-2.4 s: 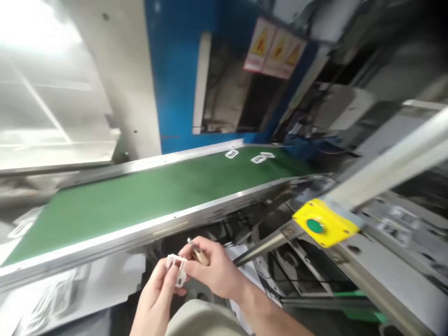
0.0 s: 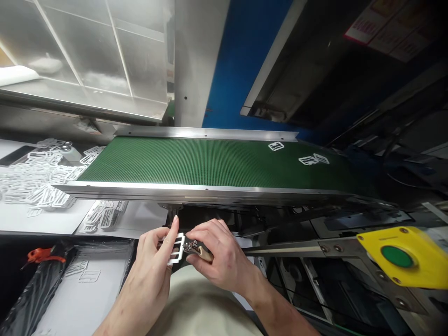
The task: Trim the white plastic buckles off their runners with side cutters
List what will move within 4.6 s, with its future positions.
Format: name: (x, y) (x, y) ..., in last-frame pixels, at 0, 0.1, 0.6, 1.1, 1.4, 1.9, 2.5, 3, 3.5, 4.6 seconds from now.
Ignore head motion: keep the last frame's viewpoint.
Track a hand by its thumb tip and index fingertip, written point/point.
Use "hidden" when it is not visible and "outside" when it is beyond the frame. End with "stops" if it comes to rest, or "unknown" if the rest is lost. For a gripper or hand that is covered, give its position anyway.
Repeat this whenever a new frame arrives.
side cutters with tan handles: (197, 248) (196, 248) (196, 250) (192, 250) (191, 250) (204, 241) (192, 253) (191, 254) (202, 247) (204, 233)
white plastic buckle: (176, 249) (175, 249) (173, 248) (171, 249) (169, 249) (163, 252) (167, 254) (168, 257) (172, 259) (175, 238)
left hand: (161, 259)/(176, 223) (160, 258)/(174, 222) (158, 257)/(172, 222) (156, 258)/(169, 223) (157, 257)/(168, 222) (164, 251)/(170, 255) (167, 249)/(173, 256) (168, 251)/(173, 261) (174, 255)/(180, 262) (167, 246)/(159, 222)
right hand: (186, 257)/(188, 238) (186, 256)/(187, 238) (187, 252)/(186, 236) (189, 251)/(185, 238) (187, 249)/(184, 239) (195, 250)/(193, 232) (185, 261)/(186, 246) (188, 257)/(187, 251) (182, 264)/(186, 254) (196, 236)/(196, 244)

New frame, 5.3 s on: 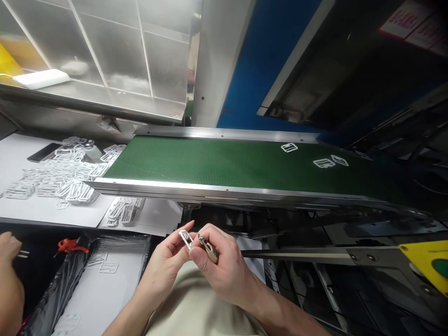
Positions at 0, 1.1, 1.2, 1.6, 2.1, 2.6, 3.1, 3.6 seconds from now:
side cutters with tan handles: (208, 248) (183, 237) (183, 237) (184, 235) (182, 234) (182, 232) (206, 240) (209, 244)
white plastic buckle: (187, 240) (159, 237) (162, 236) (165, 235) (165, 234) (163, 235) (143, 245) (115, 232)
left hand: (196, 240)/(192, 222) (158, 247)/(166, 218) (162, 246)/(167, 217) (168, 243)/(169, 215) (167, 242)/(167, 215) (165, 243)/(165, 216) (144, 233)/(149, 238) (113, 232)/(115, 233)
right hand: (190, 249)/(195, 253) (173, 248)/(178, 223) (174, 245)/(179, 223) (181, 234)/(183, 223) (181, 232)/(185, 224) (178, 233)/(179, 224) (200, 241)/(205, 246) (205, 246)/(206, 251)

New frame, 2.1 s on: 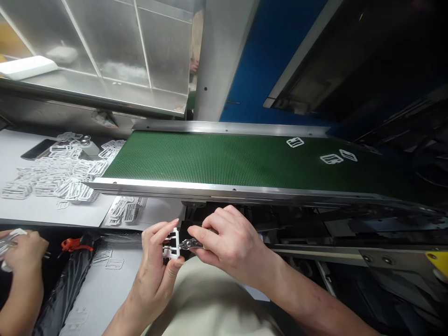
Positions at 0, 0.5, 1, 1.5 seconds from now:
side cutters with tan handles: (192, 245) (192, 241) (212, 241) (214, 243)
white plastic buckle: (173, 244) (171, 244) (149, 248) (118, 232)
left hand: (176, 251)/(175, 222) (173, 253)/(172, 223) (149, 237)/(154, 241) (116, 232)/(119, 233)
right hand: (192, 243)/(195, 233) (187, 244)/(188, 232) (207, 241)/(211, 246) (211, 246)/(212, 250)

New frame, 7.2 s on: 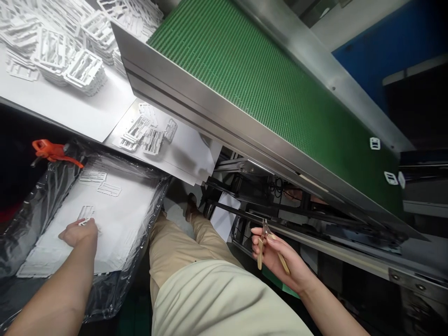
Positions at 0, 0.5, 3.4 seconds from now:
side cutters with tan handles: (267, 243) (245, 227) hidden
white plastic buckle: hidden (128, 218) outside
right hand: (266, 237)/(254, 230) (232, 234)/(227, 229) unknown

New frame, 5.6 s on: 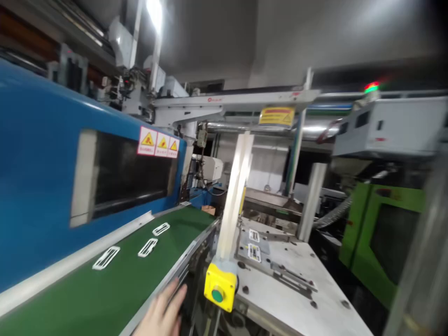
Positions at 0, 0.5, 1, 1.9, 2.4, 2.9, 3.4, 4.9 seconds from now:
white plastic buckle: (106, 258) (106, 256) (120, 309) outside hidden hidden hidden hidden

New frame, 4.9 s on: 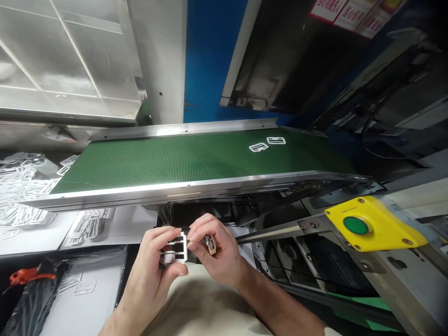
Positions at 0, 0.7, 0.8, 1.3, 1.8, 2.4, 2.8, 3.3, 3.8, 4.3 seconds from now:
side cutters with tan handles: (210, 245) (211, 246) (208, 241) (203, 241) (206, 239) (209, 240) (206, 243) (197, 242) (191, 245) (186, 241)
white plastic buckle: (175, 249) (169, 243) (171, 244) (172, 247) (170, 241) (170, 243) (170, 244) (162, 247) stops
left hand: (180, 258)/(177, 233) (174, 251)/(170, 228) (175, 253)/(171, 229) (181, 256)/(175, 229) (176, 249)/(172, 226) (175, 251)/(171, 230) (175, 251)/(171, 230) (169, 251)/(168, 230) (168, 252)/(164, 231) (166, 250)/(165, 231)
right hand: (188, 247)/(192, 242) (189, 249)/(192, 245) (189, 243)/(192, 239) (184, 242)/(186, 237) (188, 241)/(188, 235) (188, 248)/(193, 242) (184, 249)/(187, 245) (186, 255)/(186, 232) (182, 251)/(180, 233) (181, 247)/(181, 231)

